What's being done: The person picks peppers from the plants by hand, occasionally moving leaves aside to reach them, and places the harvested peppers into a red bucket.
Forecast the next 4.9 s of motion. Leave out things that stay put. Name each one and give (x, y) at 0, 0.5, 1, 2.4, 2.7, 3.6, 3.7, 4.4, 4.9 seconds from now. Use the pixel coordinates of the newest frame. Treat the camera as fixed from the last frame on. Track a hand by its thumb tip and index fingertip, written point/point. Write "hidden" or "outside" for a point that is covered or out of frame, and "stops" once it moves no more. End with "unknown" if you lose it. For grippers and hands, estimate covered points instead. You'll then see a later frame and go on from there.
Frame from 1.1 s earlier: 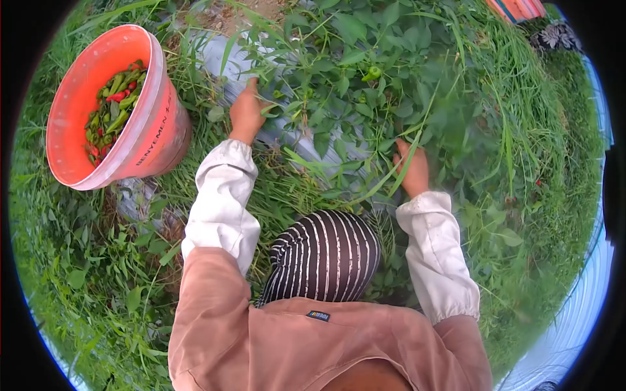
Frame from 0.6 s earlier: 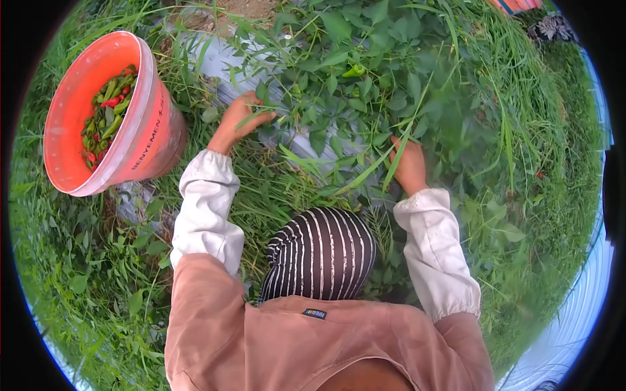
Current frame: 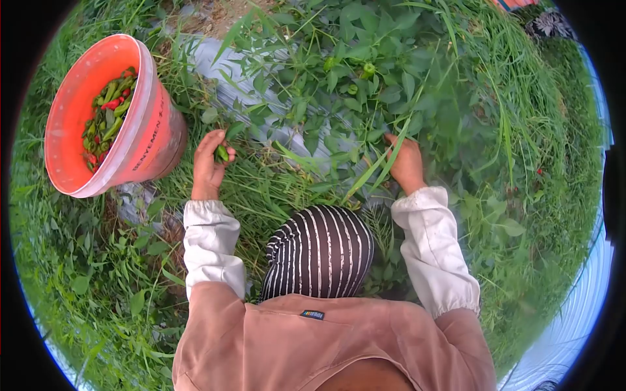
glossy green pepper: (368, 70) (368, 70) (368, 70) (368, 70) (368, 70) (368, 70) (368, 70) (325, 68) (359, 92)
dry tan grass stem: hidden hidden hidden (264, 131) (251, 166) hidden hidden hidden hidden
long green grass blade: (394, 154) (394, 154) (371, 121) (366, 126) (361, 135) hidden hidden (331, 61) (353, 115)
left hand: (224, 137)/(227, 135) (301, 121)/(299, 118) (306, 131)/(296, 124) (252, 135)/(246, 140) (216, 177)/(216, 181) (290, 83)/(285, 78) (288, 82)/(286, 79) (269, 90)/(273, 92) (279, 93)/(280, 94)
right hand: (389, 148)/(389, 137) (386, 151)/(386, 138) (365, 159)/(362, 143) (328, 129)/(328, 119) (329, 130)/(328, 121) (422, 121)/(411, 115) (411, 120)/(399, 116) (328, 63)/(330, 58) (356, 81)/(347, 75)

